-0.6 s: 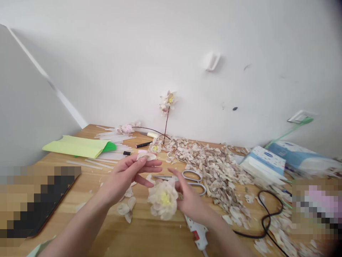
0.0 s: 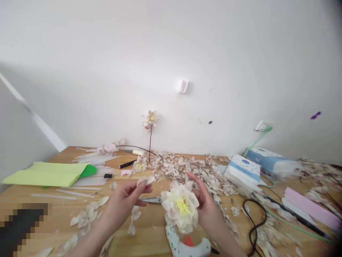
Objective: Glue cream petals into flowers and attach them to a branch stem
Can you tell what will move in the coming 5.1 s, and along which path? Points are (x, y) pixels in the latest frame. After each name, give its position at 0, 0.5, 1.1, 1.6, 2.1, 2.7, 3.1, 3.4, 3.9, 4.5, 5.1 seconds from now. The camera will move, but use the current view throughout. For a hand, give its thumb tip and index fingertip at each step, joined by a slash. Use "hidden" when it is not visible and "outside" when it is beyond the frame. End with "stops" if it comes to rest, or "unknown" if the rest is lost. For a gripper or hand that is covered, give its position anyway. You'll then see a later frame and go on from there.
large cream flower with yellow center: (181, 207) (186, 195) (180, 203) (170, 244) outside outside outside outside (159, 249) (158, 246) (157, 246)
single cream petal: (148, 180) (157, 193) (155, 191) (158, 206) (153, 232) (154, 233) (154, 233) (155, 231) hidden hidden hidden
left hand: (149, 181)/(153, 185) (160, 191)/(166, 198) (159, 189)/(162, 199) (156, 206)/(159, 219) (141, 232)/(137, 248) (142, 238)/(133, 246) (144, 238)/(137, 251) (147, 236)/(150, 251) (153, 222)/(157, 237) (156, 208)/(163, 211) (159, 202)/(163, 206)
right hand: (179, 204)/(187, 174) (182, 195)/(191, 180) (177, 201)/(186, 186) (172, 231)/(170, 194) (173, 246)/(161, 213) (176, 244)/(164, 229) (173, 243)/(167, 232) (170, 244)/(165, 225) (169, 241)/(167, 219) (170, 240)/(167, 218) (171, 239)/(167, 218)

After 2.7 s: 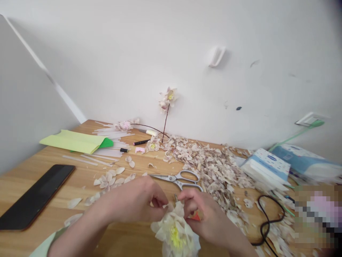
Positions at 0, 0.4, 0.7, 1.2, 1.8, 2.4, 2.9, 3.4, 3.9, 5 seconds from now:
large cream flower with yellow center: (176, 233) (176, 233) (176, 231) (177, 224) (176, 221) (174, 220) (175, 215) (178, 206) (182, 188) (179, 185)
left hand: (157, 209)/(150, 214) (159, 210)/(153, 219) (163, 209)/(165, 222) (170, 199)/(172, 211) (173, 186)/(179, 190) (177, 181)/(179, 185) (176, 179)/(175, 167) (169, 165)/(175, 167) (165, 156)/(179, 164) (167, 159)/(173, 159)
right hand: (187, 219)/(177, 205) (184, 218)/(179, 207) (181, 218)/(179, 202) (181, 216)/(181, 197) (182, 215)/(181, 196) (183, 215)/(182, 196) (181, 212)/(183, 194) (177, 202)/(184, 180) (179, 189)/(192, 173) (177, 191)/(190, 176)

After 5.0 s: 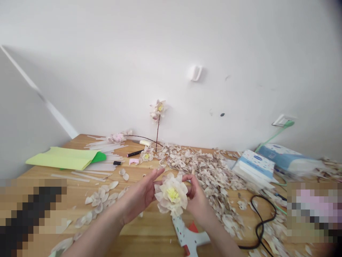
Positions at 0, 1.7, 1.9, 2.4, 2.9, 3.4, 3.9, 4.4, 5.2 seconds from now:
large cream flower with yellow center: (172, 193) (182, 184) (195, 172) (189, 169) (190, 173) (190, 170) (185, 172) (177, 180) (148, 158)
right hand: (170, 200)/(182, 183) (178, 193)/(188, 179) (190, 182)/(189, 182) (190, 182)/(188, 181) (192, 186)/(193, 191) (193, 185)/(194, 187) (186, 182)/(189, 177) (179, 187)/(202, 163) (194, 176)/(192, 175)

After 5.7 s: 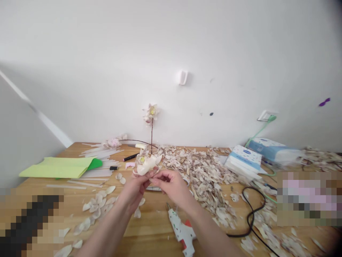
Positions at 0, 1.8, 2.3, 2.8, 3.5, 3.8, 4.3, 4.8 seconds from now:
large cream flower with yellow center: (148, 164) (129, 163) (138, 168) (134, 163) (130, 160) (127, 158) (133, 163) (140, 182)
brown branch with blossoms: (152, 126) (152, 126) (152, 126) (151, 127) (158, 121) (160, 121) (159, 146) (157, 158)
left hand: (155, 171)/(154, 166) (125, 164)/(111, 146) (134, 167)/(120, 145) (130, 166)/(123, 149) (134, 163)/(116, 145) (131, 161)/(115, 145) (136, 165)/(123, 148) (146, 183)/(132, 155)
right hand: (151, 181)/(152, 183) (154, 158)/(159, 167) (153, 147)/(153, 147) (150, 135)/(151, 133) (153, 129)/(154, 127) (154, 128)/(155, 127) (155, 158)/(157, 159) (148, 183)/(149, 183)

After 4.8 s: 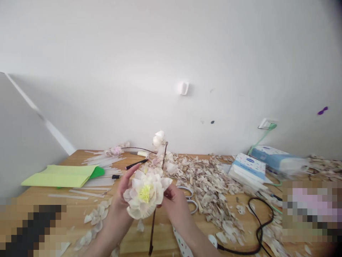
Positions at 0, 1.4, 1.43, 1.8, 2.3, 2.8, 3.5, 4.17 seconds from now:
large cream flower with yellow center: (146, 193) (153, 189) (154, 189) (145, 188) (135, 182) (139, 181) (139, 179) (144, 183)
brown branch with blossoms: (162, 168) (155, 168) (155, 168) (155, 169) (148, 179) (148, 182) (148, 191) (155, 194)
left hand: (152, 194)/(138, 165) (146, 194)/(129, 167) (147, 194)/(130, 167) (151, 191)/(127, 165) (145, 184)/(120, 162) (148, 184)/(121, 161) (148, 184)/(130, 160) (157, 186)/(140, 167)
right hand: (153, 193)/(154, 193) (151, 207)/(147, 209) (151, 207)/(147, 209) (151, 204)/(148, 205) (146, 209)/(146, 207) (188, 203)/(186, 203) (215, 247)/(194, 230) (143, 222)/(146, 226)

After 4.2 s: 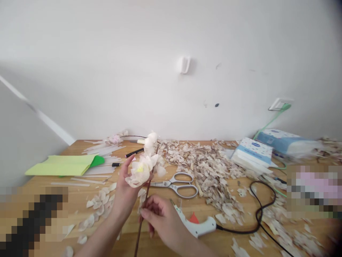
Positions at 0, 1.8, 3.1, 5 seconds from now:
white hot glue gun: (193, 228) (193, 228) (201, 193) hidden
large cream flower with yellow center: (139, 171) (133, 159) (141, 173) (143, 180)
brown branch with blossoms: (149, 183) (148, 195) stops
left hand: (152, 174)/(136, 155) (136, 166)/(125, 149) (137, 165)/(147, 165) (141, 168)/(152, 171)
right hand: (139, 209)/(143, 212) (178, 219)/(171, 215) (197, 190)/(192, 179) unknown

